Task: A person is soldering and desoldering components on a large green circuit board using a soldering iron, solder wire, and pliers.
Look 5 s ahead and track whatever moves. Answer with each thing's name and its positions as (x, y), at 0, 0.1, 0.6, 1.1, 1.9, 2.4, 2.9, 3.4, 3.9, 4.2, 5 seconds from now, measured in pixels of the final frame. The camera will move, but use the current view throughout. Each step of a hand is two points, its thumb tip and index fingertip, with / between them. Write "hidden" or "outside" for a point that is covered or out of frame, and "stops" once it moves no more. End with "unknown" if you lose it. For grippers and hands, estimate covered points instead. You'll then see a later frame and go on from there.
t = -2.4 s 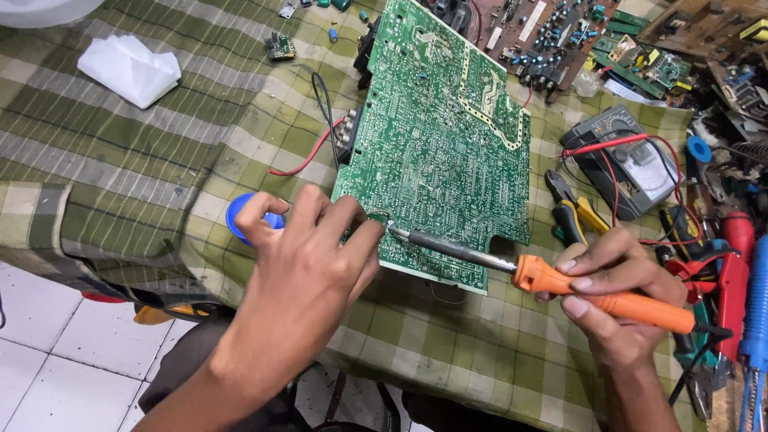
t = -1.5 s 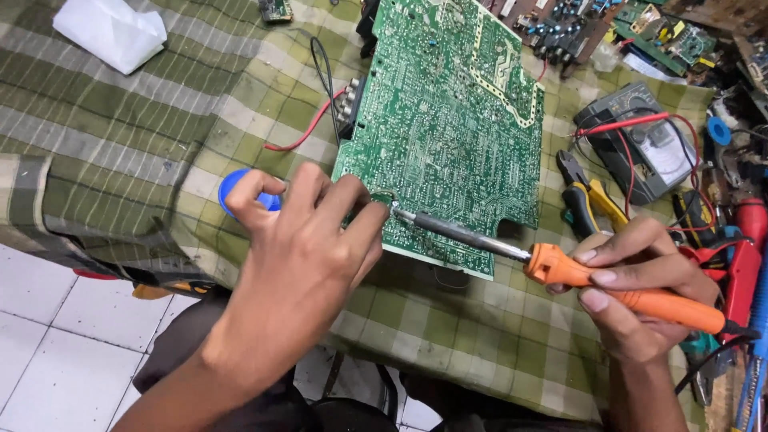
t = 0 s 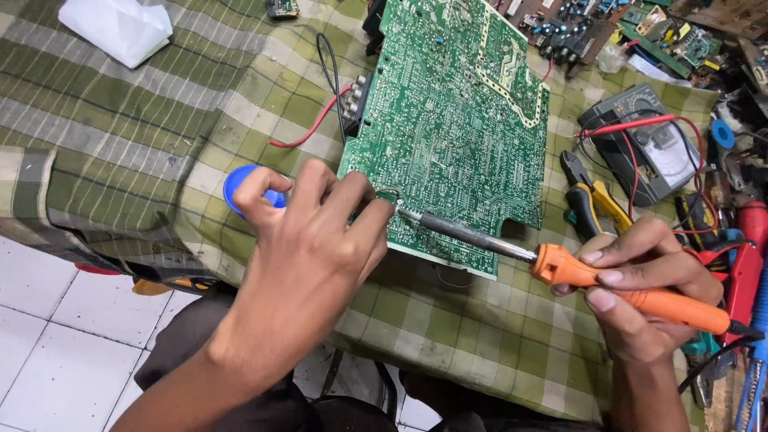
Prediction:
orange soldering iron: (557, 266) (564, 263) (555, 265) (556, 265) (552, 270) (557, 287) (580, 282) (687, 251) outside outside outside
left hand: (363, 214)/(368, 237) (365, 217)/(371, 237) (367, 214)/(367, 239) (370, 216)/(372, 235) (369, 217)/(368, 237) (380, 228)/(377, 229) (381, 227)/(379, 226) (387, 238)/(386, 218) (396, 231)/(402, 222) (405, 217)/(403, 213) (408, 223)/(416, 209)
right hand: (596, 288)/(613, 281) (605, 289)/(620, 279) (596, 289)/(613, 281) (596, 290)/(614, 278) (589, 297)/(607, 285) (587, 322)/(608, 315) (619, 316)/(631, 305) (747, 292)/outside outside outside outside

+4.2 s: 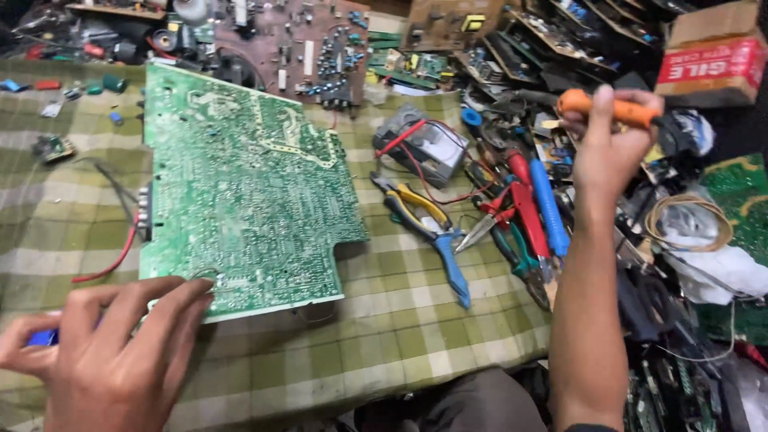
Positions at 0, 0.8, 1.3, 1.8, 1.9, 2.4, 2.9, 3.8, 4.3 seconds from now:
orange soldering iron: (577, 104) (528, 101) (488, 116) stops
thin jumper wire: hidden hidden (213, 288) (193, 295) (193, 293) (233, 290) (235, 285) (246, 296) (235, 298)
left hand: (206, 288)/(200, 286) (201, 293)/(200, 280) (201, 291)/(197, 286) (178, 302)/(179, 299) (176, 302)/(178, 299) (211, 305)/(211, 293) (220, 292)/(214, 294) (228, 297)/(223, 295) (184, 310)/(209, 295)
right hand: (607, 88)/(618, 99) (539, 87)/(554, 91) (320, 251)/(317, 218) (248, 290)/(240, 251) (248, 292)/(236, 258) (254, 294)/(258, 282) (257, 280)/(252, 273) (267, 298)/(266, 289) (263, 301)/(255, 290)

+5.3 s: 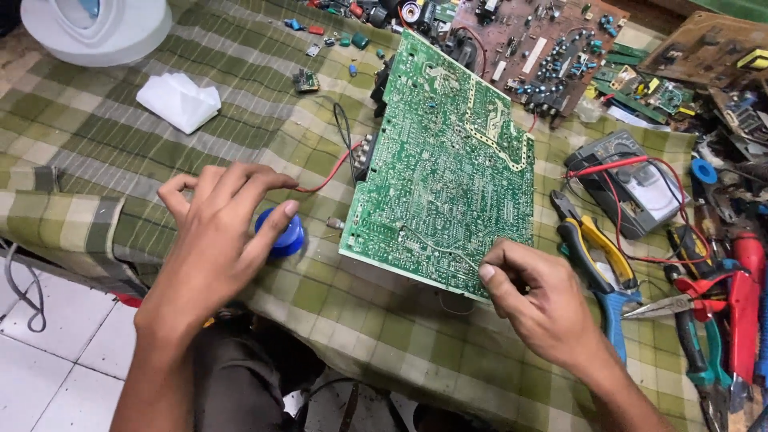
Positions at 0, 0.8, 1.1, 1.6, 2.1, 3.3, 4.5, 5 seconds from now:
orange soldering iron: outside outside outside outside outside outside (723, 184) (474, 283)
blue solder wire spool: (281, 233) (278, 223) (286, 233) (403, 297) (323, 261) (350, 270) (283, 226) (257, 222)
thin jumper wire: (439, 247) (449, 232) (437, 239) stops
left hand: (292, 207)/(294, 190) (283, 238)/(271, 203) (290, 269)/(272, 192) (416, 330)/(400, 250) (351, 279)/(335, 222) (370, 279)/(357, 252) (315, 235)/(281, 201) (292, 231)/(255, 197)
right hand: (481, 271)/(485, 290) (495, 239)/(504, 269) (523, 238)/(524, 248) (477, 293)/(484, 287) (597, 218)/(593, 225) outside (746, 217)/(738, 200) (511, 314)/(528, 308)

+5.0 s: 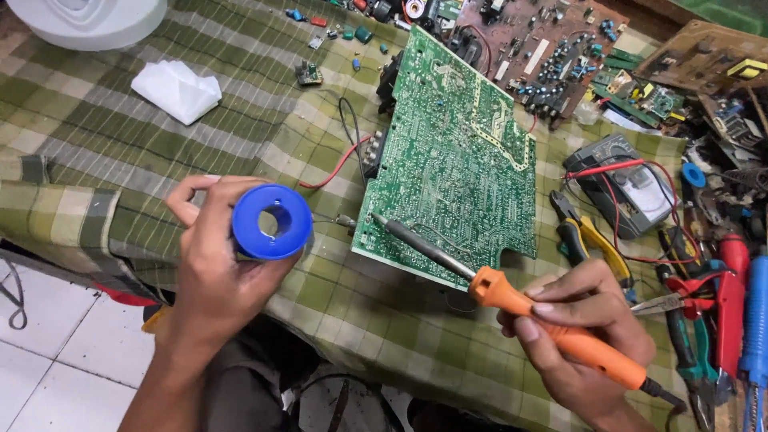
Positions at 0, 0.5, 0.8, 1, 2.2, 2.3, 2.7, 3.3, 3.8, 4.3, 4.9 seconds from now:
orange soldering iron: (494, 289) (485, 292) (483, 296) (482, 298) (488, 302) (504, 300) (601, 280) (733, 295) outside (705, 262) (666, 258)
blue solder wire spool: (271, 223) (280, 223) (278, 222) (279, 221) (272, 213) (253, 197) (288, 187) (283, 217) stops
thin jumper wire: (442, 234) (442, 234) (442, 234) (442, 234) (442, 234) (442, 234) (442, 234) (442, 234) (427, 235) (410, 236) (400, 226)
left hand: (306, 233)/(269, 198) (311, 232)/(281, 197) (310, 232)/(281, 197) (311, 232)/(279, 194) (304, 230)/(269, 193) (289, 213)/(255, 184) (287, 207)/(284, 185) (269, 222)/(238, 152) (399, 272)/(465, 251) (421, 257)/(414, 240) (387, 236)/(390, 228)
right hand: (528, 318)/(545, 314) (524, 325)/(537, 319) (519, 329)/(534, 323) (517, 332)/(534, 326) (518, 335)/(538, 332) (535, 335)/(557, 332) (648, 325)/(671, 326) outside outside (746, 302)/outside (710, 296)/(737, 306)

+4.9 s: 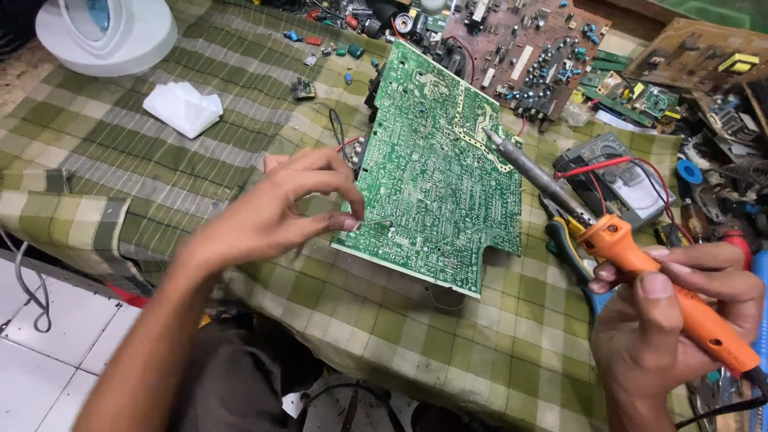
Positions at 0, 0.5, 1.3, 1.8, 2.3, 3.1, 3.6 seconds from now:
orange soldering iron: (611, 239) (608, 238) (636, 240) (620, 237) (545, 264) (465, 266) (462, 268)
thin jumper wire: (376, 222) (385, 206) (383, 217) (388, 211) (384, 200) stops
left hand: (354, 227)/(359, 221) (381, 216)/(367, 226) (370, 229)/(373, 220) (352, 214)/(376, 208) (356, 194)/(362, 188) (348, 194)/(356, 184) (348, 191)/(355, 184)
right hand: (655, 275)/(683, 284) (652, 273)/(677, 281) (690, 276)/(703, 284) (668, 269)/(685, 274) (591, 288)/(605, 281) (500, 292)/(507, 283) (495, 296)/(502, 286)

